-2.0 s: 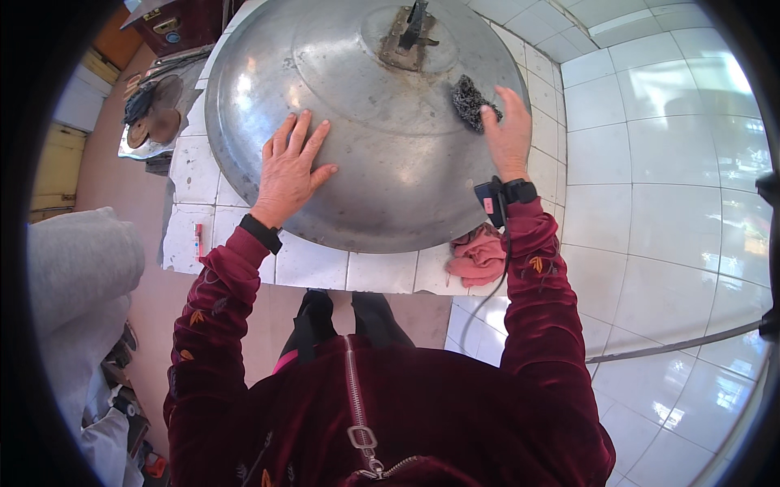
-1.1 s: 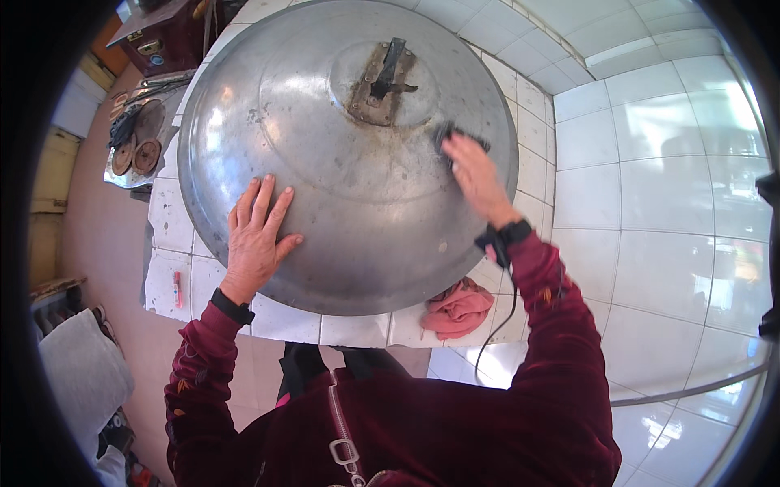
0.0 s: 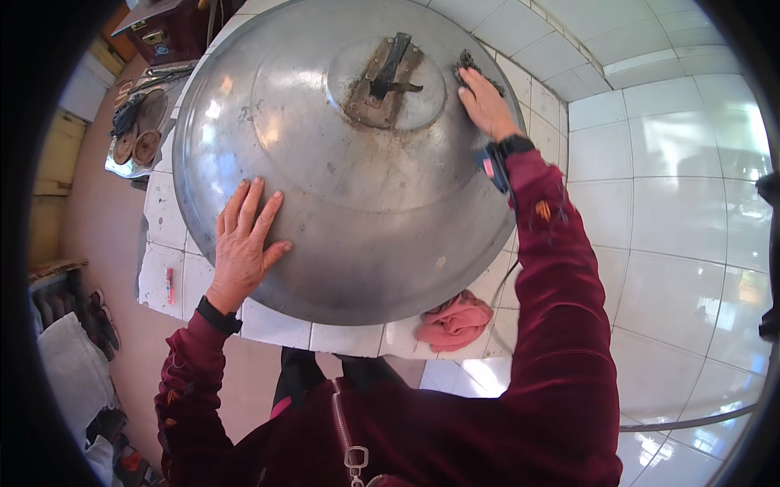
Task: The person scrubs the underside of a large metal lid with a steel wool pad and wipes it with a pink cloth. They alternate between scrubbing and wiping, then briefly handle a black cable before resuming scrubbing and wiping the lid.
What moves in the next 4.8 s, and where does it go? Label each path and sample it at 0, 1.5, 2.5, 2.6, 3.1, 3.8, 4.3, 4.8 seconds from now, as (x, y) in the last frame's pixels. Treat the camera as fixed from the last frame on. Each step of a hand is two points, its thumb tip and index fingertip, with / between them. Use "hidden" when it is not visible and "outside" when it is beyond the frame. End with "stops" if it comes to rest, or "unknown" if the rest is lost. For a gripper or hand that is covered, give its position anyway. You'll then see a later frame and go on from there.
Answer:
steel wool pad: (473, 69) (412, 153) (386, 171) (353, 136) (332, 122) (390, 175) (406, 171) (438, 152)
left hand: (285, 245)/(278, 194) (289, 235)/(282, 189) stops
right hand: (462, 104)/(461, 81) (392, 185)/(387, 154) (380, 205)/(369, 169) (357, 178)/(347, 142) (333, 170)/(328, 131) (383, 203)/(380, 168) (395, 193)/(395, 159) (431, 182)/(430, 154)

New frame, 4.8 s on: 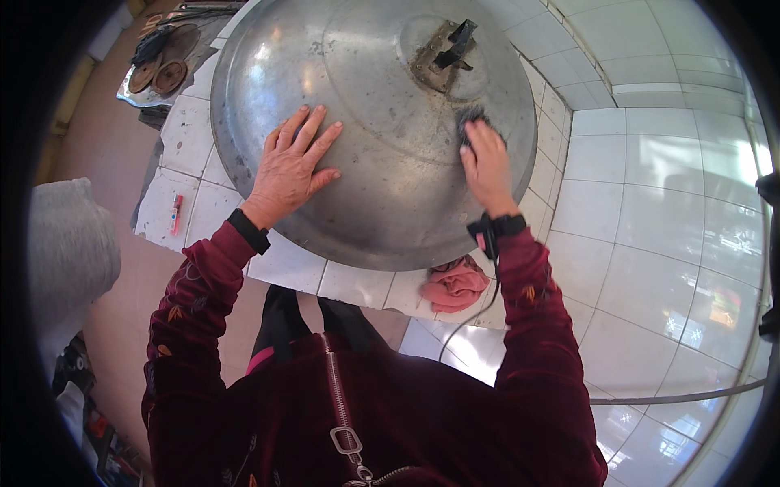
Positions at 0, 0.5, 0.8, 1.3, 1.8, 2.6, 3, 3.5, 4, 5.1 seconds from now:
steel wool pad: (472, 124) (456, 119) (485, 109) (463, 99) (462, 106) (481, 102) (439, 107) (423, 107) (422, 95) (404, 101)
right hand: (461, 149)/(464, 125) (447, 141)/(455, 118) (476, 108)/(479, 107) (459, 112)/(465, 106) (464, 113)/(472, 106) (471, 105)/(476, 100) (434, 124)/(434, 106) (416, 125)/(410, 94) (416, 120)/(413, 93) (396, 120)/(393, 89)

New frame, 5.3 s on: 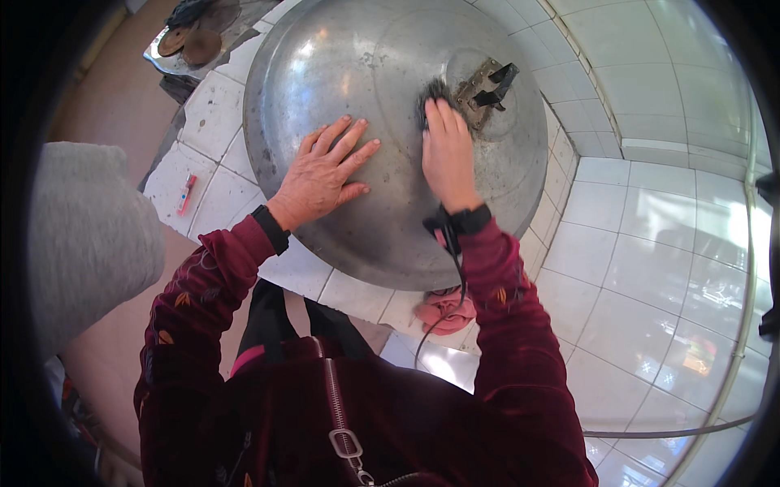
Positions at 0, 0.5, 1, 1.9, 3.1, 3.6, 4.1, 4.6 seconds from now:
steel wool pad: (435, 102) (451, 86) (464, 71) (470, 53) (566, 130) (384, 206) (502, 94) (503, 81)
right hand: (427, 136)/(430, 110) (441, 99)/(451, 80) (453, 79)/(457, 77) (452, 68)/(460, 60) (581, 142)/(579, 129) (416, 207)/(417, 181) (496, 92)/(500, 90) (504, 93)/(507, 88)

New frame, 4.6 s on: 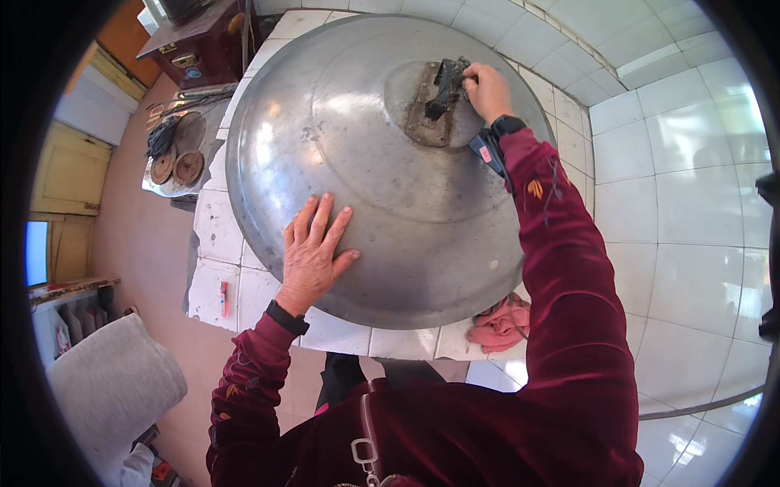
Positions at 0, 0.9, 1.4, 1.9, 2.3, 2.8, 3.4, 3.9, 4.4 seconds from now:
steel wool pad: (458, 75) (464, 103) (465, 98) (471, 80) (468, 94) (383, 188) (384, 153) (364, 119) (381, 150)
right hand: (465, 87)/(466, 81) (461, 114)/(462, 107) (462, 100)/(462, 94) (468, 89)/(468, 84) (466, 100)/(469, 92) (411, 204)/(400, 190) (408, 191)/(395, 164) (380, 155)/(367, 131) (402, 179)/(382, 152)

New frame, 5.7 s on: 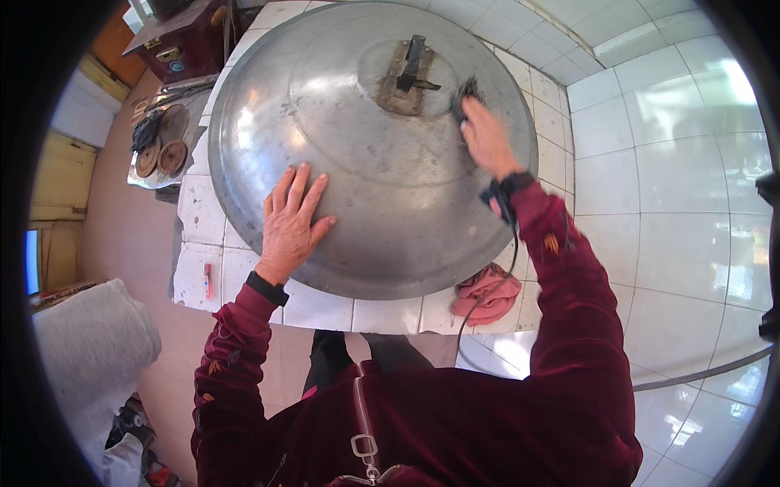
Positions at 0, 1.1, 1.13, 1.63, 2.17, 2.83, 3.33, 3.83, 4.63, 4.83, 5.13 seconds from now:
steel wool pad: (467, 102) (447, 113) (457, 105) (477, 87) (473, 134) (481, 125) (439, 135) (424, 133) (460, 72) (449, 48) (437, 66)
right hand: (464, 130)/(463, 104) (442, 141)/(448, 116) (446, 132)/(455, 108) (469, 107)/(475, 88) (463, 164)/(475, 135) (457, 149)/(473, 123) (411, 166)/(417, 135) (400, 157)/(408, 132) (452, 93)/(457, 75) (439, 59)/(443, 53) (433, 83)/(433, 66)

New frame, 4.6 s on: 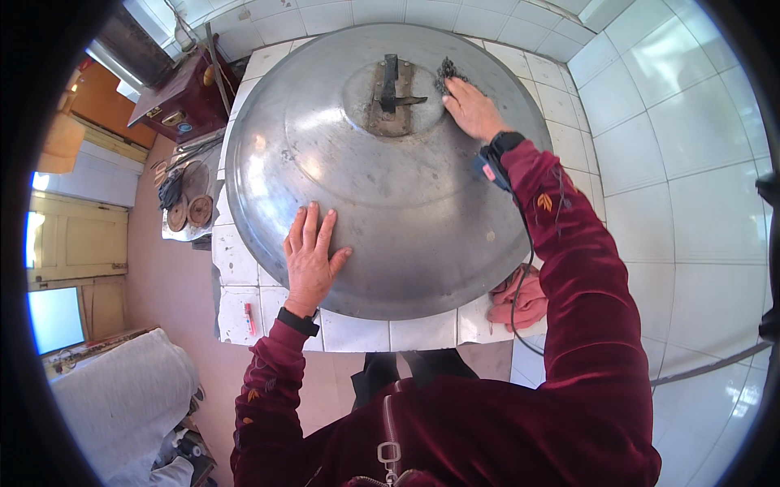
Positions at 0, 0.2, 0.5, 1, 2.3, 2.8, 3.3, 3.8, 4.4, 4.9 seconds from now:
steel wool pad: (448, 77) (432, 55) (423, 77) (420, 70) (420, 75) (415, 64) (415, 75) (441, 183) (345, 210) (357, 112)
left hand: (346, 250)/(331, 211) (345, 252)/(331, 213) (348, 251)/(332, 213) (350, 251)/(334, 212) (351, 252)/(336, 213) (351, 251)/(335, 212) (350, 248)/(335, 210) (347, 239)/(330, 202) (333, 198)/(338, 184) (367, 145)/(360, 118)
right hand: (445, 100)/(447, 81) (425, 69)/(429, 61) (422, 95)/(419, 78) (416, 91)/(420, 81) (420, 95)/(419, 78) (417, 89)/(417, 74) (413, 93)/(412, 78) (446, 174)/(430, 155) (389, 216)/(383, 188) (480, 207)/(478, 186)

